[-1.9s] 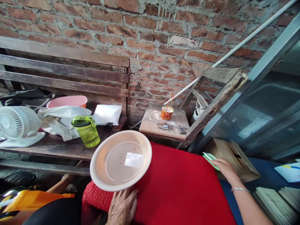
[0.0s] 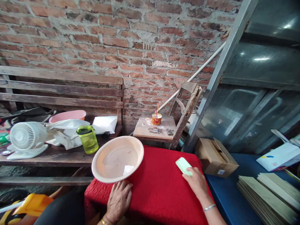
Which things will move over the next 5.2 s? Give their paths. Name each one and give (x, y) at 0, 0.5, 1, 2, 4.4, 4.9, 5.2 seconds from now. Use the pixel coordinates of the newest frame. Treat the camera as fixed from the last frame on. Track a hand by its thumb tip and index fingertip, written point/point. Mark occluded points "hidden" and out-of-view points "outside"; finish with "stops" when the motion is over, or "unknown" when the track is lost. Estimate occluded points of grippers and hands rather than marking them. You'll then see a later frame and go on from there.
light green scrub brush: (184, 167) (198, 174) (215, 182) (200, 185) hidden (145, 146) (169, 150)
left hand: (127, 189)/(132, 186) (127, 189)/(132, 186) (126, 190)/(131, 186) (166, 177)/(162, 161) (149, 203)/(149, 192) (149, 207)/(152, 191) (147, 209)/(152, 191)

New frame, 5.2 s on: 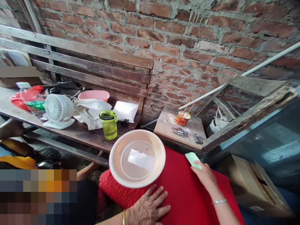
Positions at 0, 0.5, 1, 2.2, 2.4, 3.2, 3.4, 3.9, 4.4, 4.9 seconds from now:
light green scrub brush: (194, 161) (187, 165) (238, 192) (172, 194) outside outside outside (201, 221) (150, 200) (151, 202)
left hand: outside/(169, 207) outside/(170, 206) outside/(169, 208) outside/(165, 208) outside/(164, 209) (146, 217)/(160, 208) (146, 216)/(158, 210) (137, 219)/(143, 212) (133, 201)/(135, 203) (132, 201)/(134, 204)
right hand: (194, 166)/(194, 163) (186, 172)/(187, 167) (231, 190)/(231, 194) (174, 206)/(174, 198) outside outside outside outside/(197, 223) (151, 214)/(151, 205) (153, 214)/(154, 207)

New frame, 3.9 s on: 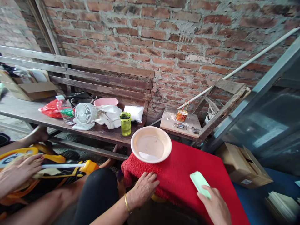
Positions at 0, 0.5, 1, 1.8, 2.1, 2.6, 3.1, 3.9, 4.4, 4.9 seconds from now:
light green scrub brush: (201, 184) (163, 174) (164, 175) (172, 169) (182, 168) (198, 186) (188, 177) (174, 175) (178, 183) (236, 212)
left hand: (155, 188)/(159, 183) (151, 174)/(153, 176) (151, 174)/(153, 176) (152, 175)/(154, 177) (152, 174)/(153, 176) (153, 173)/(155, 174) (153, 173)/(155, 175) (157, 175)/(159, 176) (159, 175)/(164, 172) (163, 174)/(165, 169)
right hand: (199, 191)/(199, 187) (165, 182)/(164, 178) (166, 182)/(167, 179) (170, 174)/(172, 171) (177, 174)/(179, 171) (193, 189)/(195, 187) (185, 181)/(187, 180) (176, 182)/(176, 179) (183, 192)/(183, 188) (229, 214)/(232, 215)

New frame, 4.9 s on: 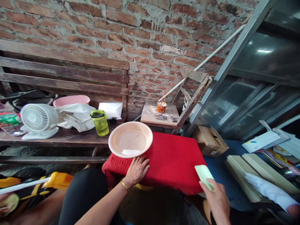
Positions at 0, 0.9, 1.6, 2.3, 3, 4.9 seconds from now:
light green scrub brush: (205, 178) (160, 197) (174, 168) (196, 163) (185, 158) (199, 157)
right hand: (201, 181)/(203, 181) (172, 203)/(165, 202) (176, 178)/(174, 172) (196, 169)/(196, 167) (185, 164)/(186, 162) (199, 161)/(198, 161)

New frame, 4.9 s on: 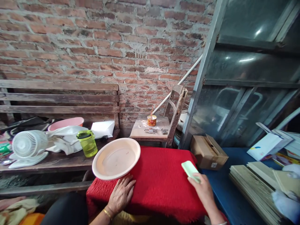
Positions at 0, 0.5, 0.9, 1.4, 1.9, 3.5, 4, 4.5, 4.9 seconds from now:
light green scrub brush: (191, 171) (211, 179) (201, 182) (187, 185) (214, 184) hidden (172, 159) (185, 169) (197, 180)
right hand: (190, 176)/(191, 176) (210, 181)/(211, 182) unknown

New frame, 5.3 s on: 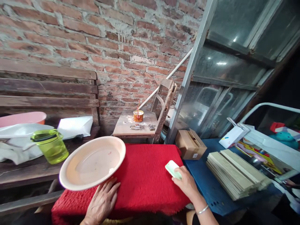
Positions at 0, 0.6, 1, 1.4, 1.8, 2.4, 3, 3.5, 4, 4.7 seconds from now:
light green scrub brush: (174, 170) (196, 169) (150, 156) (167, 151) (168, 154) (195, 165) (143, 153) (185, 160) (166, 167) (177, 169)
right hand: (174, 179)/(172, 174) (194, 169)/(193, 168) (149, 162)/(149, 158) (166, 156)/(166, 154) (165, 159)/(166, 156) (190, 164)/(190, 165) (143, 159)/(144, 156) (182, 162)/(182, 162) (167, 174)/(167, 170) (176, 174)/(177, 171)

